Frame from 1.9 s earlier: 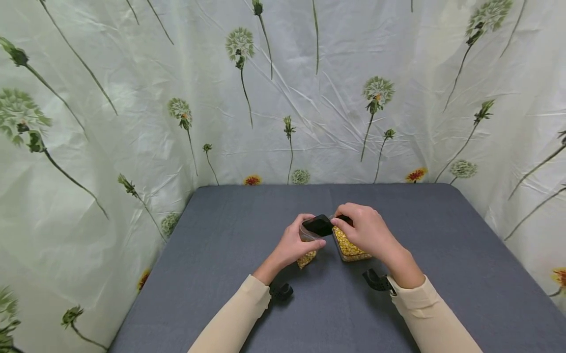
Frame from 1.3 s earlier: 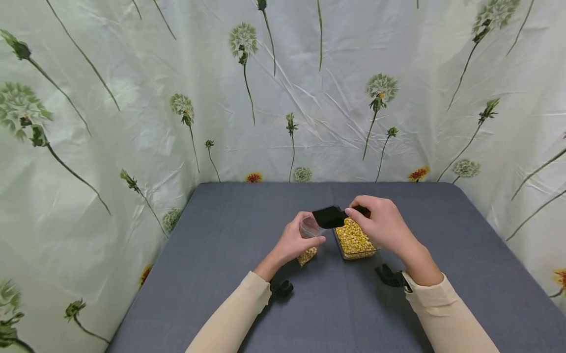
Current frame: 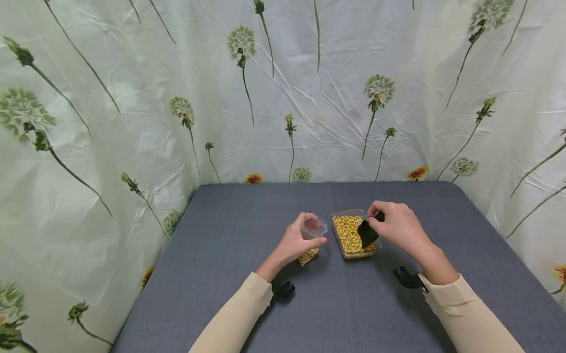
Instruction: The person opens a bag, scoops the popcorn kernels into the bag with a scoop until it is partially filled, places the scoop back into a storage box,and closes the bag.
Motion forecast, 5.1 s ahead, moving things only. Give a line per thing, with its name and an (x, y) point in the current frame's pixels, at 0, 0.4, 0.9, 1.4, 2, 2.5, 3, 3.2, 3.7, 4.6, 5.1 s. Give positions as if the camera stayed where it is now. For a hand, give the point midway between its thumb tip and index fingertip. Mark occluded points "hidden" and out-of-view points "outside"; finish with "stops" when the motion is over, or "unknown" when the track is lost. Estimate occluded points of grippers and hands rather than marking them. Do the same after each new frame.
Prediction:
black plastic scoop: (370, 230) (373, 234) (374, 235) (370, 238) (372, 237) (372, 233) (373, 229) (374, 228) (372, 220) (348, 218) (333, 222)
right hand: (369, 221) (374, 224) (375, 223) (378, 233) (382, 237) (390, 235) (390, 231) (392, 229) (390, 222) (366, 218) (350, 221)

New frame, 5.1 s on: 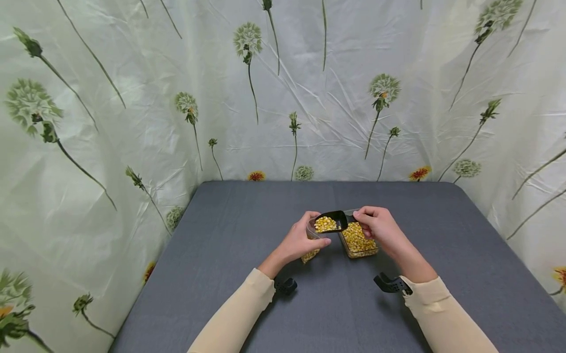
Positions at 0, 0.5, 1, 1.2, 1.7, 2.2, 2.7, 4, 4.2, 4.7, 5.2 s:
right hand: (354, 219) (349, 215) (346, 213) (345, 212) (342, 209) (342, 210) (342, 211) (340, 212) (339, 212) (338, 215) (352, 208)

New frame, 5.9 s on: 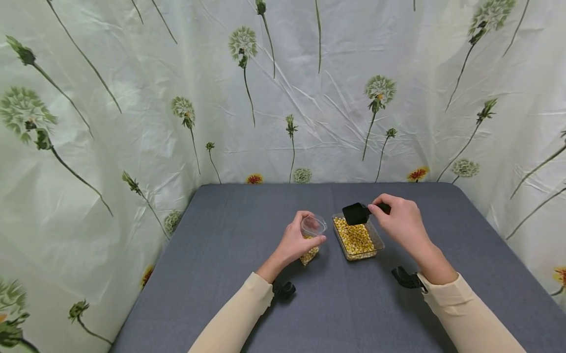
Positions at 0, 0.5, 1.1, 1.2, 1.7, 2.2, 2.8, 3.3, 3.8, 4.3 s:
black plastic scoop: (362, 213) (370, 224) (368, 229) (368, 230) (361, 231) (360, 231) (363, 233) (362, 228) (364, 225) (360, 219)
right hand: (369, 208) (371, 217) (374, 222) (375, 222) (369, 231) (372, 233) (377, 235) (380, 236) (383, 233) (380, 225)

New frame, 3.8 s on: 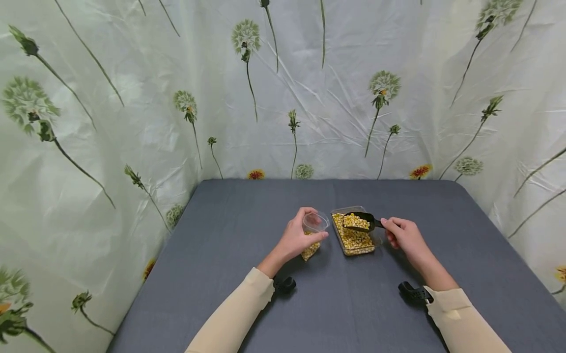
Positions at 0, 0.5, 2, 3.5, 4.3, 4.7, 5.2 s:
black plastic scoop: (366, 222) (362, 216) (336, 217) (333, 218) stops
right hand: (384, 230) (381, 223) (352, 219) (349, 219) stops

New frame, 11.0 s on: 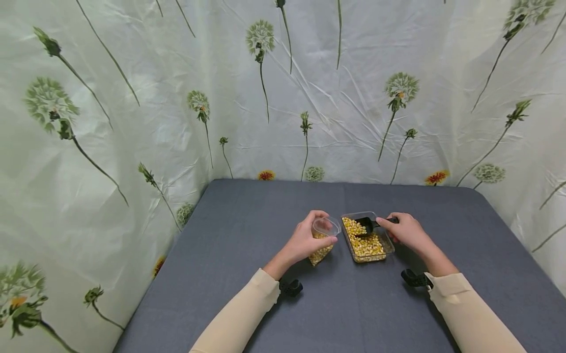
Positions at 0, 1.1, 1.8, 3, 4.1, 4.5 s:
black plastic scoop: (368, 227) (372, 228) (379, 226) (373, 217) (352, 224) (346, 224)
right hand: (381, 225) (390, 233) (395, 230) (391, 221) (370, 225) (364, 225)

